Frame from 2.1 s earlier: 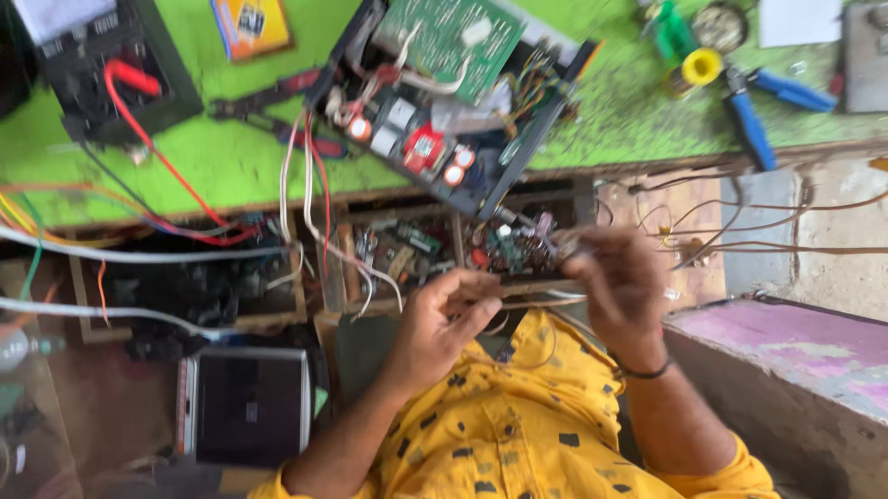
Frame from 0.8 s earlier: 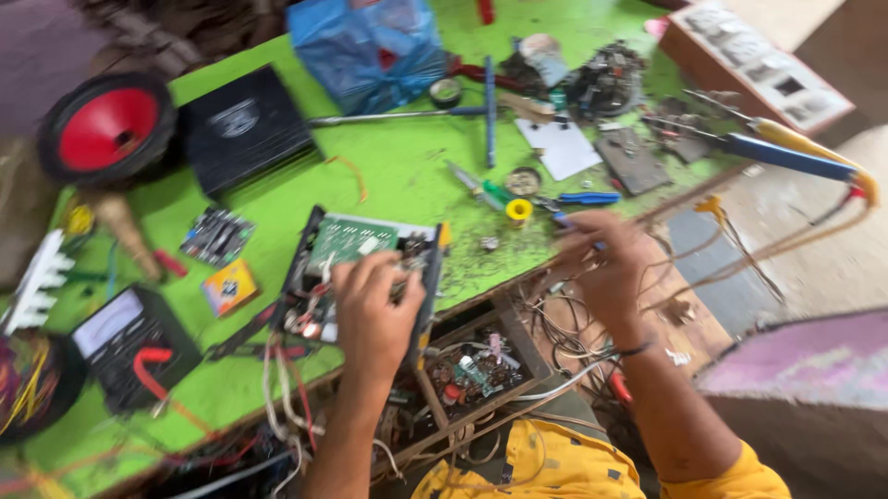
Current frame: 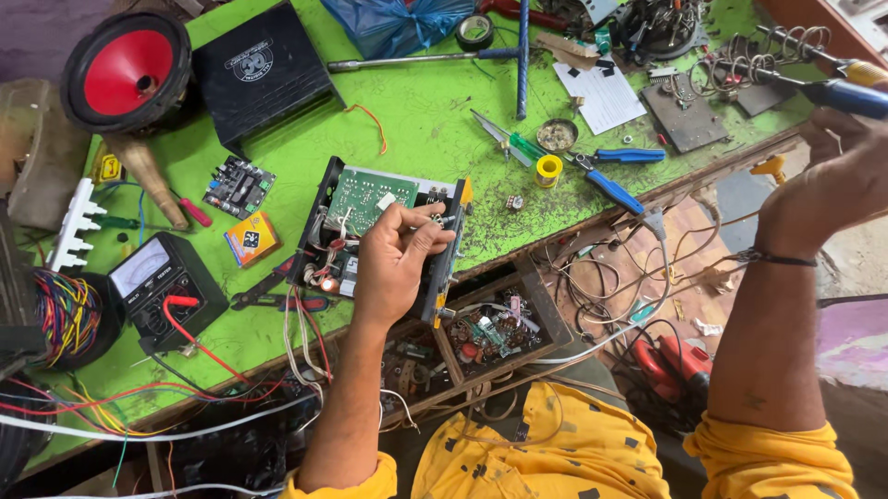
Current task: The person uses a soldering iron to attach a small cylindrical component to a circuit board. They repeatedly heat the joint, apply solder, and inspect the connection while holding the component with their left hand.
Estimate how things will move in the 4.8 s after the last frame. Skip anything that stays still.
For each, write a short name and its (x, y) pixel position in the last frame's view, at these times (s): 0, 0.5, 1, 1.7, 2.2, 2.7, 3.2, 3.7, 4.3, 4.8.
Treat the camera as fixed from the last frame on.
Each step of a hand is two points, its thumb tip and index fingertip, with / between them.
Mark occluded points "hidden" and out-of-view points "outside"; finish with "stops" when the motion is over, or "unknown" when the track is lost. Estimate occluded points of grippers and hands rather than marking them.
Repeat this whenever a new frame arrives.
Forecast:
blue soldering iron: (830, 94) (669, 145) (657, 156) (592, 243) (592, 240) (604, 233) (595, 234) stops
wired brass potentiometer: (438, 220) (440, 227) (446, 230) (452, 227) stops
left hand: (433, 222)/(430, 227) (433, 233)/(430, 232) (437, 229)/(437, 235) (447, 234)/(443, 237) (447, 232)/(448, 231) (446, 227)/(450, 227) stops
right hand: outside/(881, 56) (664, 132)/(684, 118) (661, 148)/(672, 137) (631, 248)/(635, 227) (624, 240)/(637, 230) (653, 235)/(662, 212) (639, 234)/(641, 220) (626, 225)/(629, 215) (639, 231)/(642, 216) (632, 228)/(628, 214)

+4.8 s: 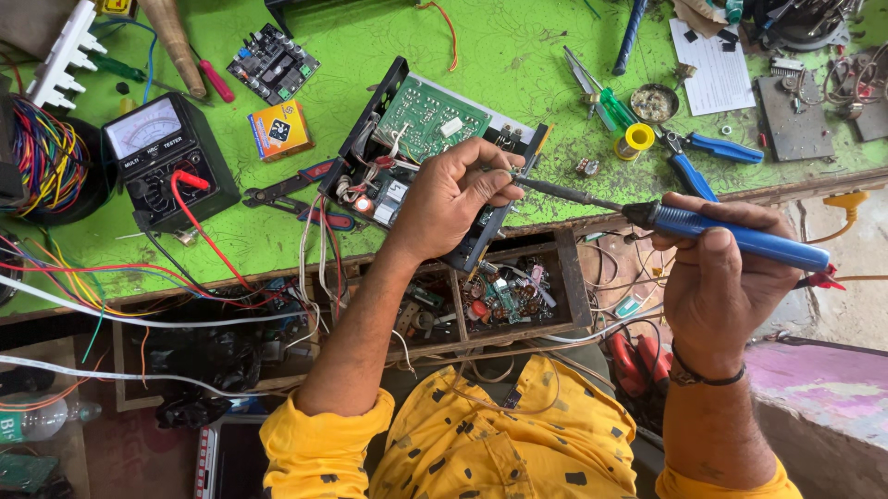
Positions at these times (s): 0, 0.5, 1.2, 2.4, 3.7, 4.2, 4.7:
blue soldering iron: (687, 225) (702, 231) (677, 196) (720, 37) (614, 174) (756, 81) (653, 117)
round flux tin: (652, 104) (652, 104) (652, 104) (651, 102) (535, 216) (673, 94) (663, 98)
wired brass potentiometer: (513, 176) (515, 176) (560, 124) stops
left hand: (506, 172)/(508, 172) (504, 174)/(506, 174) (551, 167)/(546, 171) (515, 195)/(516, 195) (520, 208)/(511, 202) (514, 202)/(510, 199) (516, 197)/(521, 190)
right hand: (721, 231)/(715, 215) (747, 245)/(744, 225) (636, 215)/(633, 212) (653, 133)/(654, 78) (538, 238)/(546, 189) (653, 127)/(700, 65) (601, 177)/(599, 157)

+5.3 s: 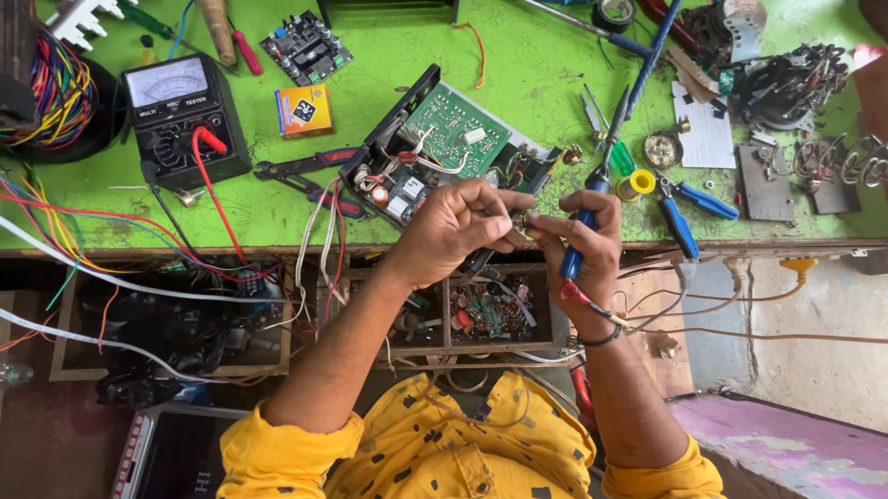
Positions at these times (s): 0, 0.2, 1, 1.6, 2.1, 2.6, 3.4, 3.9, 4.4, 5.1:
blue soldering iron: (594, 194) (594, 195) (584, 200) (589, 200) (586, 209) (574, 206) (585, 211) (777, 320) (747, 294) (741, 286)
left hand: (505, 220)/(510, 216) (507, 224)/(509, 222) (501, 229)/(504, 224) (504, 235)/(503, 231) (501, 245)/(498, 242) (499, 246)/(496, 241) (495, 245)/(488, 244) stops
right hand: (527, 230)/(536, 216) (526, 232)/(541, 222) (521, 234)/(534, 219) (527, 234)/(536, 222) (533, 252)/(541, 230) (525, 242)/(537, 230) (534, 245)/(542, 229) (826, 317)/(805, 326) (780, 292)/(769, 295) (778, 287)/(768, 293)

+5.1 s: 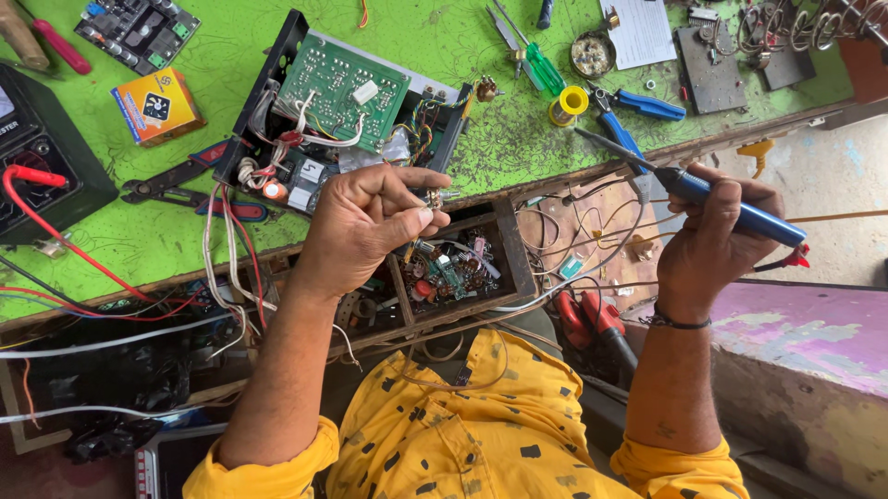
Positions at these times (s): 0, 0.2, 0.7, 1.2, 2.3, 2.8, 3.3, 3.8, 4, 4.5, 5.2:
blue soldering iron: (698, 190) (707, 192) (700, 186) (725, 199) (616, 283) (647, 275) (505, 149) (511, 153) (504, 150) (501, 151) (599, 302)
right hand: (735, 184)/(727, 191) (744, 184)/(740, 187) (742, 178)/(732, 188) (754, 209)/(747, 204) (613, 292)/(627, 271) (649, 277)/(662, 262) (456, 197)/(463, 179) (460, 200)/(471, 188) (458, 201)/(465, 186) (455, 203)/(462, 185) (601, 320)/(612, 295)

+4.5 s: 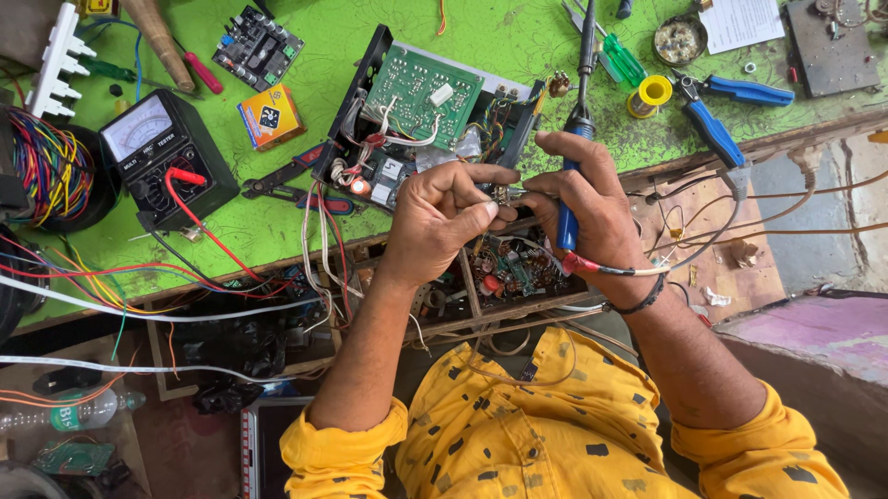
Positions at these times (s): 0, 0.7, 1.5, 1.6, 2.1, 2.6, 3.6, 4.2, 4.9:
blue soldering iron: (576, 146) (679, 301) (674, 303) (674, 303) stops
right hand: (527, 198)/(535, 180) (680, 320)/(695, 294) (672, 321)/(690, 295) (671, 321)/(687, 294) (667, 316)/(683, 287) (654, 326)/(678, 301) (652, 324)/(682, 304) (648, 320)/(676, 299) (654, 324)/(682, 302)

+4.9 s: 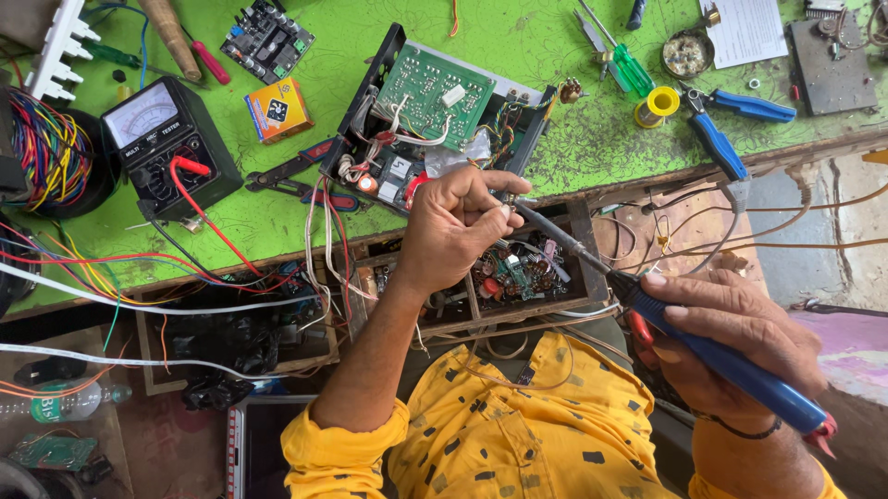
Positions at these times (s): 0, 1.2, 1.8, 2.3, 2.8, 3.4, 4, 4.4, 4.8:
blue soldering iron: (669, 316) (598, 151) (737, 286) (691, 286) (599, 152) (600, 150) (594, 144) (586, 147) (596, 140)
small loose metal potentiometer: (508, 201) (519, 196) (512, 192) (511, 194) (533, 202) (527, 188) (521, 185) (515, 190) (523, 175)
left hand: (504, 209)/(488, 215) (508, 214)/(499, 212) (501, 199)/(497, 201) (503, 204)/(500, 206) (522, 215)/(522, 201) (515, 216)/(519, 197) (509, 218)/(516, 195) (506, 211)/(502, 195) (512, 193)/(498, 153)
right hand: (656, 333)/(683, 312) (534, 206)/(545, 187) (749, 314)/(769, 276) (693, 306)/(714, 283) (531, 217)/(549, 184) (524, 202)/(539, 181) (520, 200)/(534, 179) (517, 205)/(527, 181) (518, 194)/(538, 170)

